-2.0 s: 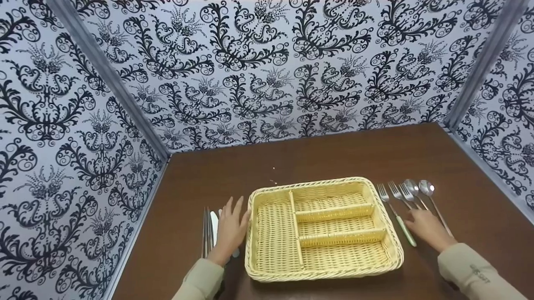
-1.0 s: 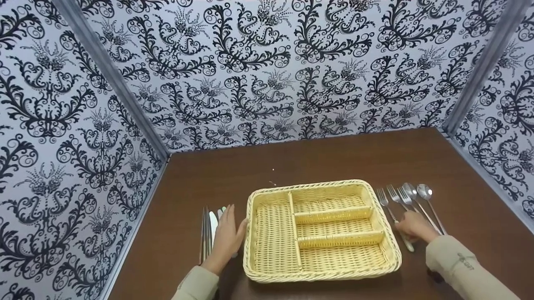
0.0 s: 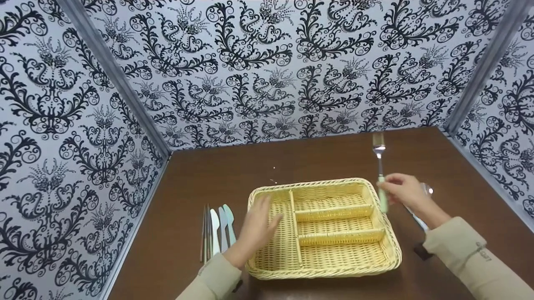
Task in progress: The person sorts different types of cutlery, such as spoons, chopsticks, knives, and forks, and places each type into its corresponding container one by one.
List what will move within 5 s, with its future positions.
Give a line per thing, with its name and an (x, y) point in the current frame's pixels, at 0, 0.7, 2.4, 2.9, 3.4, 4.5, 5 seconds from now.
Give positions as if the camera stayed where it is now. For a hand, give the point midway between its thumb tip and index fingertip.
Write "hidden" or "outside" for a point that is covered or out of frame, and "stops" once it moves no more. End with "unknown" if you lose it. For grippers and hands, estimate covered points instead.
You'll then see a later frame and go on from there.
green-handled fork: (381, 173) (310, 194) (266, 232) stops
left hand: (278, 206) (312, 213) (266, 240) unknown
right hand: (380, 188) (310, 210) (383, 185) (385, 186) (407, 206) unknown

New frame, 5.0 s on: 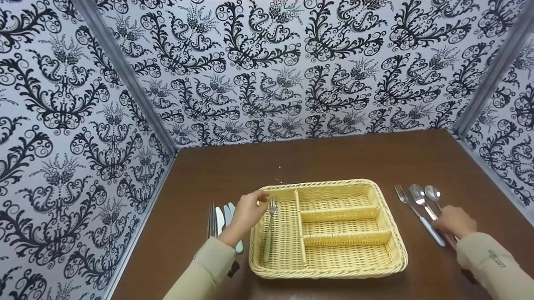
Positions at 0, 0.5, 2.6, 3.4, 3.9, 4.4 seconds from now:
pink-handled fork: (435, 217) hidden (282, 223) (292, 231) stops
left hand: (270, 201) (279, 206) (282, 238) (295, 243) (292, 235) (264, 202)

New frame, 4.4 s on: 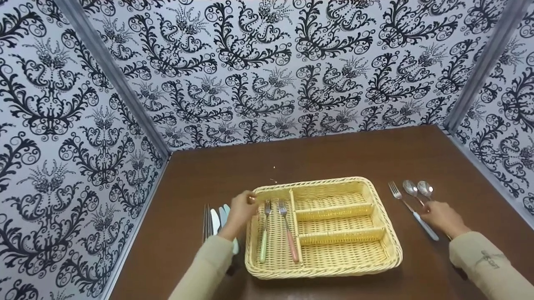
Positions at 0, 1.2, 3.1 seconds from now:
blue-handled fork: (414, 212) (409, 190) (278, 229)
left hand: (259, 203) (268, 203) (278, 246)
right hand: (424, 217) (413, 206) (342, 199)

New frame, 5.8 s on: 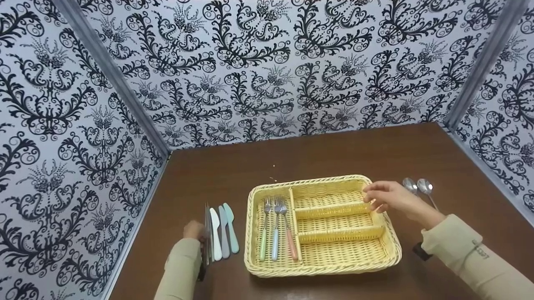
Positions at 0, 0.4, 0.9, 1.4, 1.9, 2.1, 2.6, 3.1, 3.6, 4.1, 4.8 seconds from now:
pink-handled metal chopsticks: (204, 230) (205, 229) (208, 218) (280, 188) (318, 209) (318, 211) (328, 206) (334, 218) (331, 229) stops
right hand: (367, 195) (369, 196) (368, 195) (341, 195) (322, 205) (322, 205) (330, 209) (341, 217) (337, 225) (338, 222) (393, 209)

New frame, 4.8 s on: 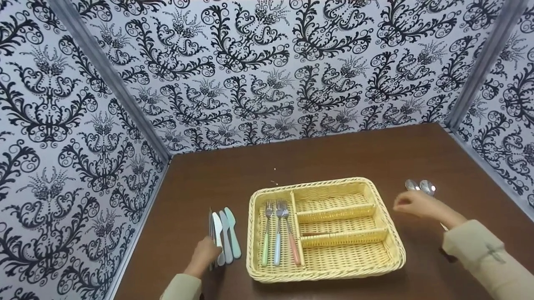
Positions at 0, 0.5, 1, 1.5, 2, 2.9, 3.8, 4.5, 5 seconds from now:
green-handled metal chopsticks: (211, 238) (211, 237) (210, 238) (210, 238) (209, 239) (220, 213) (324, 225) (335, 217) (333, 212)
left hand: (218, 248) (211, 253) (207, 256) (212, 254) (211, 254) (220, 228) (317, 239) (310, 230) (247, 211)
right hand: (396, 211) (407, 213) (405, 214) (406, 213) (405, 214) (399, 210) (332, 218) (331, 218) (336, 217)

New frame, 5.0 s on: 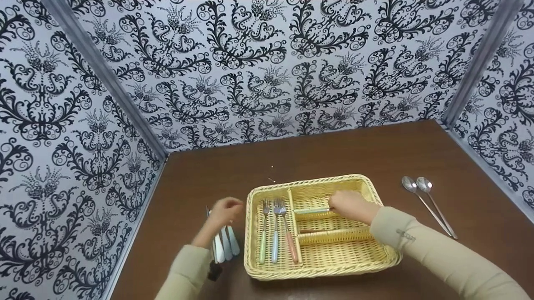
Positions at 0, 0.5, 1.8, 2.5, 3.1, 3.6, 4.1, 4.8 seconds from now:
green-handled metal chopsticks: (330, 209) (333, 227) stops
blue-handled metal chopsticks: (210, 235) (210, 235) (210, 235) (209, 235) (209, 234) (208, 235) (207, 228) (266, 215)
left hand: (244, 209) (220, 223) (218, 235) (215, 247) (210, 250) (209, 251) (209, 241) (278, 232)
right hand: (333, 214) (334, 228) (331, 225) (362, 209) (370, 207) (368, 209) (370, 209) (338, 202)

